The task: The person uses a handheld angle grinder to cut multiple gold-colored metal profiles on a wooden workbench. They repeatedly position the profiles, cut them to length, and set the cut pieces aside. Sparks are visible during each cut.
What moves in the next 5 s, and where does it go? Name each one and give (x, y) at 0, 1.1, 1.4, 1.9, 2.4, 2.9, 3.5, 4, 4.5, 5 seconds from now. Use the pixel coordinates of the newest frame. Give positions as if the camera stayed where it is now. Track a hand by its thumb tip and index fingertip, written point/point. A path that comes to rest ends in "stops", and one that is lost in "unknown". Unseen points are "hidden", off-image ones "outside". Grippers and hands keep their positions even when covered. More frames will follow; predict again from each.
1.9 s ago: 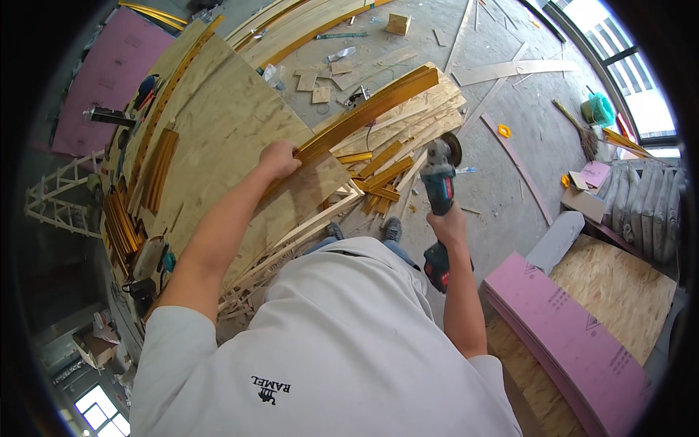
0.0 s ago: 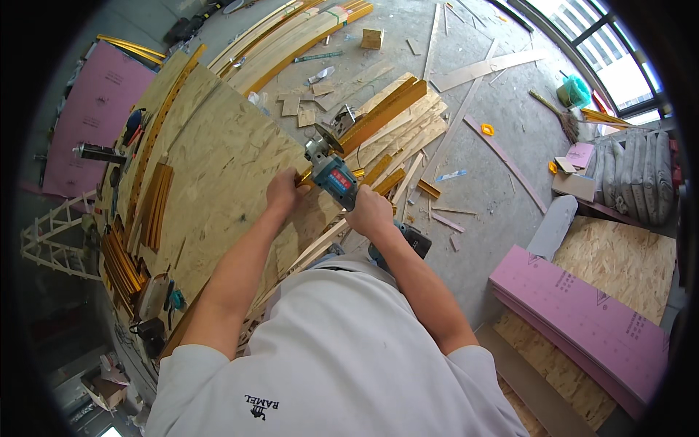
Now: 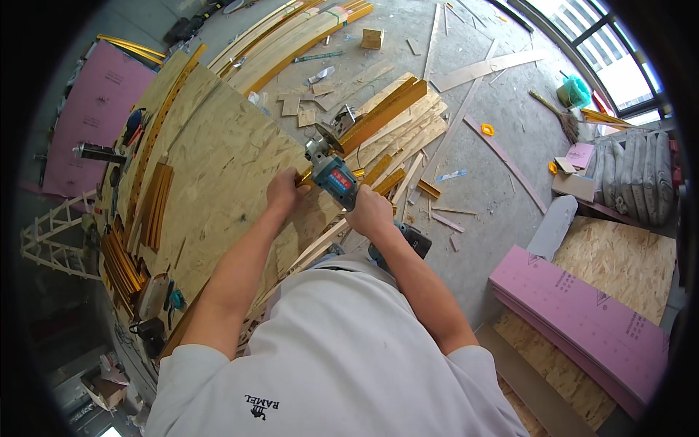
teal cordless angle grinder: (339, 182) (395, 164) (403, 171) (346, 168) (325, 170) (325, 172) (327, 171) (328, 173) stops
right hand: (355, 210)/(362, 201) (386, 193)/(400, 186) (394, 200)/(408, 192) (355, 198)/(369, 185) (342, 197)/(349, 188) (342, 199)/(349, 190) (345, 200)/(351, 193) (346, 198)/(351, 191) (350, 203)/(355, 195) (351, 204)/(356, 197)

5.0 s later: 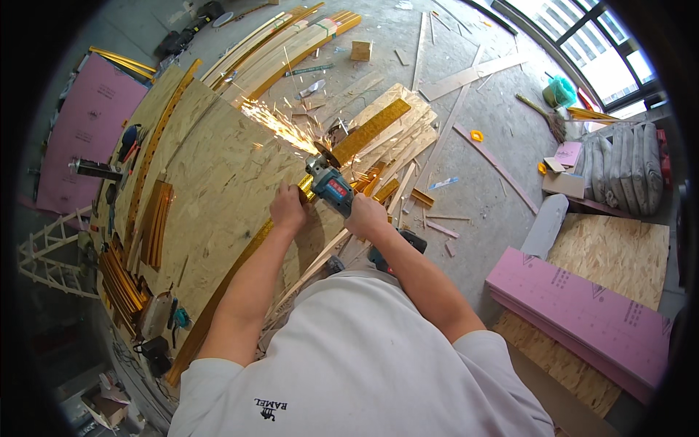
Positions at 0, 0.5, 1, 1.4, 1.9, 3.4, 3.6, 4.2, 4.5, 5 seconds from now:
teal cordless angle grinder: (334, 191) (356, 182) (462, 230) (479, 252) (474, 257) (466, 291) (467, 285) (462, 277) (460, 279) (455, 221)
long gold metal profile: (306, 189) (268, 227) (241, 272) (238, 280) (240, 260) (297, 208) stops
left hand: (307, 206)/(297, 193) (311, 205)/(299, 193) (303, 220)/(290, 204) (261, 270)/(246, 253) (245, 266)/(241, 260) (295, 201)/(291, 196) (296, 202)/(289, 193) (295, 229)/(279, 211) (304, 223)/(289, 206) (326, 207)/(310, 192)
right hand: (354, 218)/(358, 210) (365, 215)/(377, 201) (455, 253)/(461, 255) (460, 279)/(466, 282) (459, 285)/(465, 285) (451, 311)/(457, 316) (453, 304)/(459, 308) (449, 297)/(454, 301) (449, 297)/(454, 300) (448, 247)/(454, 242)

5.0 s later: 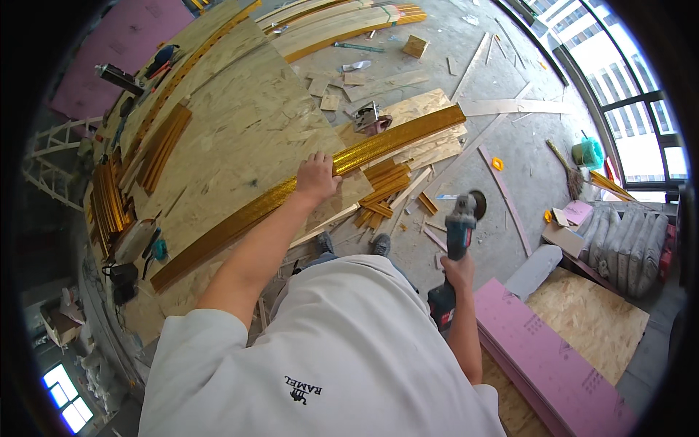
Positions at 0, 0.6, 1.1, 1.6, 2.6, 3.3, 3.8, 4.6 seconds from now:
teal cordless angle grinder: (459, 235) (362, 166) (357, 169) (355, 171) (359, 172) stops
long gold metal profile: (311, 177) (315, 172) (326, 166) stops
right hand: (445, 257)/(451, 254) (363, 194)/(381, 185) (365, 198)/(376, 192) stops

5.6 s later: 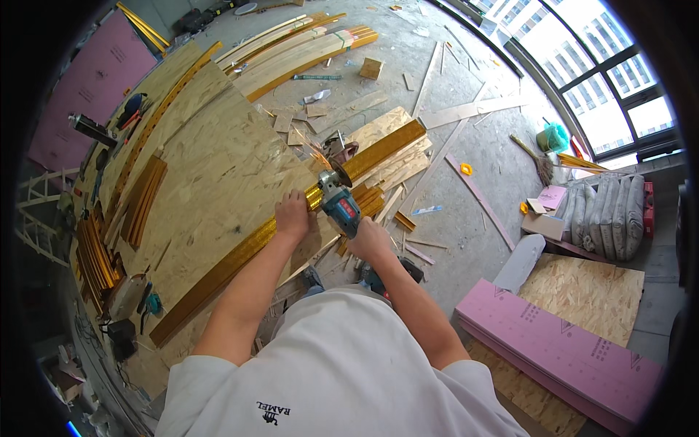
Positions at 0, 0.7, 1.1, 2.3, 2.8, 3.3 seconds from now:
teal cordless angle grinder: (343, 211) (345, 212) (345, 212) (352, 222) (372, 212) (448, 246)
right hand: (354, 241)/(363, 231) (354, 243)/(365, 232) (354, 243)/(365, 232) (362, 251)/(369, 242) (374, 242)/(386, 232) (435, 268)/(440, 269)

